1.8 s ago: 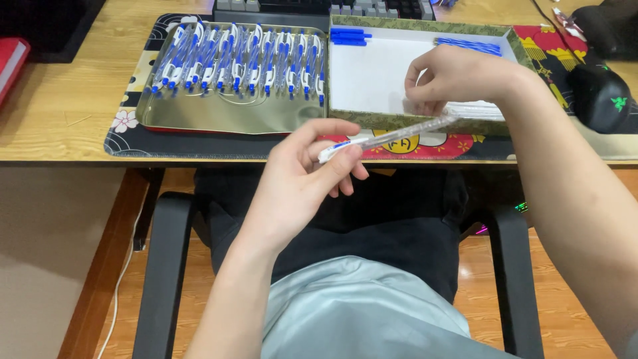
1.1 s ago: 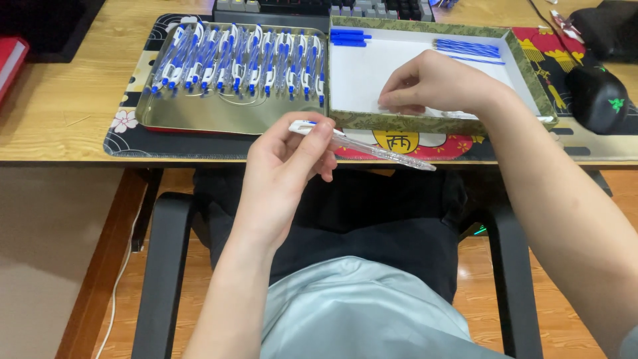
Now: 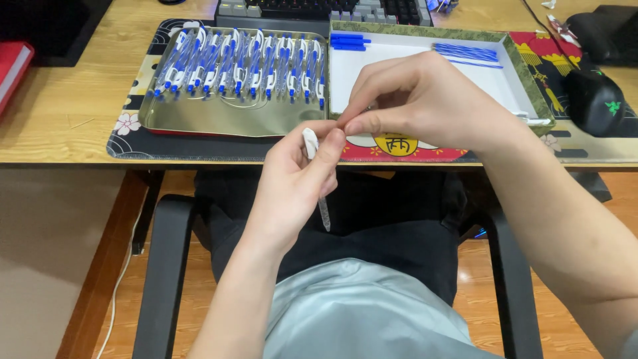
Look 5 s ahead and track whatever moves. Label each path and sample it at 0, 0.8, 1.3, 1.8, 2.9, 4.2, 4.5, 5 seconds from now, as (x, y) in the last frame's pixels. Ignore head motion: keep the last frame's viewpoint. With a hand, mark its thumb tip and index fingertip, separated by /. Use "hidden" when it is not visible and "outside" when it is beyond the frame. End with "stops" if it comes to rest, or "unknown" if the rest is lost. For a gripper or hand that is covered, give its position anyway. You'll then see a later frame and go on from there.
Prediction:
clear pen barrel with white clip: (319, 183) (297, 181) (298, 179) (305, 180) hidden (322, 160) (299, 154) (300, 157)
thin blue ink refill: (472, 64) (472, 64) (472, 64) (472, 64) (472, 64) (453, 78) (426, 68) (367, 126)
small metal spring: (355, 105) (324, 122) (330, 123) (329, 120) hidden hidden hidden hidden
left hand: (339, 133)/(351, 135) (315, 126)/(328, 137) (325, 131)/(331, 137) (320, 124)/(341, 139) (339, 137)/(353, 135) (350, 146)/(353, 146) (326, 134)/(330, 136) (332, 135)/(336, 139)
right hand: (348, 133)/(343, 127) (365, 111)/(363, 114) (358, 104)/(357, 111) (343, 120)/(336, 117) (349, 130)/(345, 129) (458, 70)/(465, 87) (425, 71)/(425, 68) (376, 125)/(377, 131)

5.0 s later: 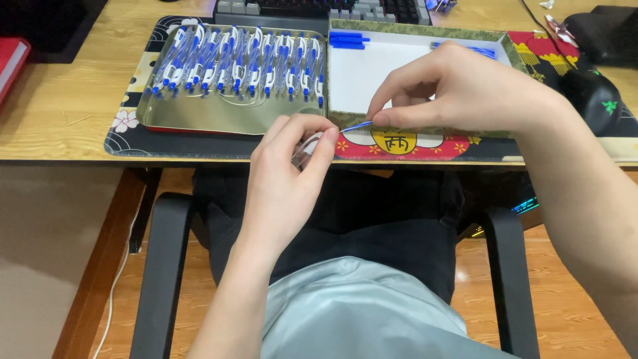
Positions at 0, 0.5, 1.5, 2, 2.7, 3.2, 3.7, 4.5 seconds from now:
thin blue ink refill: (367, 124) (345, 141) hidden hidden hidden hidden hidden hidden
blue pen plunger: (347, 46) (347, 46) (345, 46) (358, 61) (369, 106) (373, 108) (374, 113) (361, 120)
left hand: (333, 133)/(336, 137) (350, 145)/(348, 136) (338, 139)/(338, 134) (338, 139)/(338, 136) (322, 123)/(327, 125) (336, 132)/(348, 134) (346, 141)/(355, 137) (347, 141)/(352, 139)
right hand: (376, 123)/(377, 129) (362, 137)/(358, 138) (342, 68)/(339, 56) (352, 60)/(353, 65) (349, 116)/(347, 115) (355, 129)/(344, 120) (357, 141)/(366, 125) (370, 111)/(359, 102)

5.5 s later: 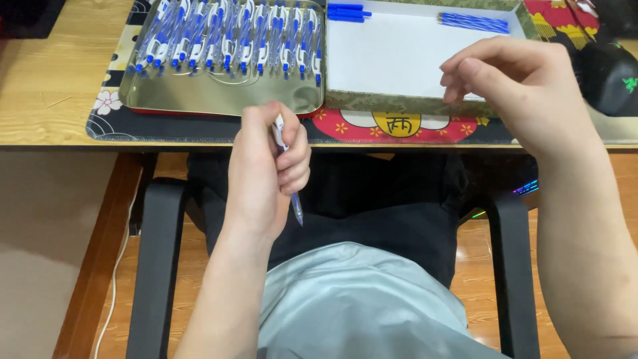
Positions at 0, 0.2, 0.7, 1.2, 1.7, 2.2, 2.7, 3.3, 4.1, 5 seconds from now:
clear pen barrel with white clip: (287, 170) (279, 161) (256, 80) (241, 29) hidden hidden hidden hidden hidden hidden
clear pen barrel with white clip: hidden hidden hidden hidden (488, 92) (494, 90) (417, 35) (349, 65) (333, 71) (267, 83)
left hand: (278, 114)/(282, 145) (242, 82)/(265, 134) outside (250, 20)/(248, 15) (266, 51)/(257, 45) (269, 47)/(260, 44) (363, 38)/(364, 22) (322, 111)/(336, 95) (316, 107)/(336, 105) (326, 107)/(338, 98)
right hand: (461, 65)/(447, 76) (443, 74)/(434, 87) (444, 77)/(431, 91) (453, 77)/(442, 89) (477, 77)/(474, 78) (475, 92)/(471, 92) (457, 9)/outside (352, 88)/(350, 96) (362, 84)/(362, 91) (318, 84)/(315, 82)

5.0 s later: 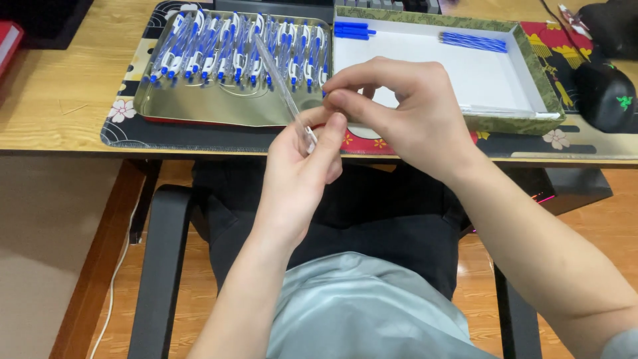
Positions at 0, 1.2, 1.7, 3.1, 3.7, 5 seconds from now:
clear pen barrel with white clip: (284, 95) (265, 89) (303, 90) (319, 94) (324, 86) (322, 144)
small metal spring: hidden hidden (343, 110) (342, 109) (362, 83) hidden
left hand: (339, 118)/(350, 110) (312, 109)/(334, 110) (346, 123)/(357, 125) (340, 123)/(358, 128) (337, 119)/(328, 111) (356, 123)/(359, 122)
right hand: (333, 96)/(329, 94) (364, 79)/(361, 85) (350, 97)/(350, 106) (364, 72)/(352, 90) (374, 71)/(365, 74) (362, 104)/(357, 104)

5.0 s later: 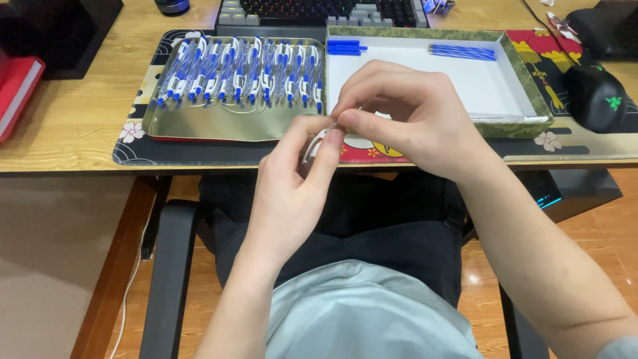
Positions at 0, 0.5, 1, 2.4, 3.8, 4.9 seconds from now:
thin blue ink refill: hidden hidden hidden (425, 67) (326, 150) hidden
blue pen plunger: (344, 53) (344, 53) (344, 53) (344, 53) hidden (354, 67)
left hand: (338, 136)/(343, 135) (338, 137)/(348, 131) (332, 133)/(345, 134) (343, 147)/(349, 145) (342, 145)/(341, 150) (337, 144)/(339, 147)
right hand: (343, 118)/(339, 118) (341, 129)/(331, 124) (421, 72)/(442, 74) (429, 77)/(417, 61) (335, 24)/(331, 54) (348, 65)/(354, 64)

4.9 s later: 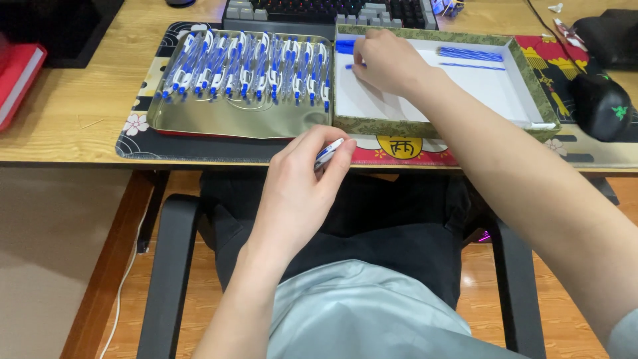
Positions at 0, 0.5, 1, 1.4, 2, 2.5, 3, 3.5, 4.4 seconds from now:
clear pen barrel with white clip: (319, 162) (322, 165) (309, 162) (309, 164) (312, 163) hidden hidden hidden (284, 54)
blue pen plunger: (361, 67) (384, 87) (375, 97) (366, 115) (359, 123) (352, 136) (361, 140) hidden hidden
left hand: (349, 144)/(349, 147) (354, 148)/(356, 144) (340, 136)/(349, 135) (347, 140)/(352, 134) (349, 138)/(354, 138) (349, 143)/(355, 154) (355, 143)/(360, 161) (394, 183)/(397, 187) (272, 38)/(276, 46)
right hand: (355, 65)/(362, 64) (385, 93)/(386, 93) (368, 106)/(356, 106) (351, 130)/(349, 131) (356, 125)/(352, 117) (359, 139)/(339, 139) (368, 141)/(346, 142) (385, 180)/(377, 168) (450, 102)/(444, 105)

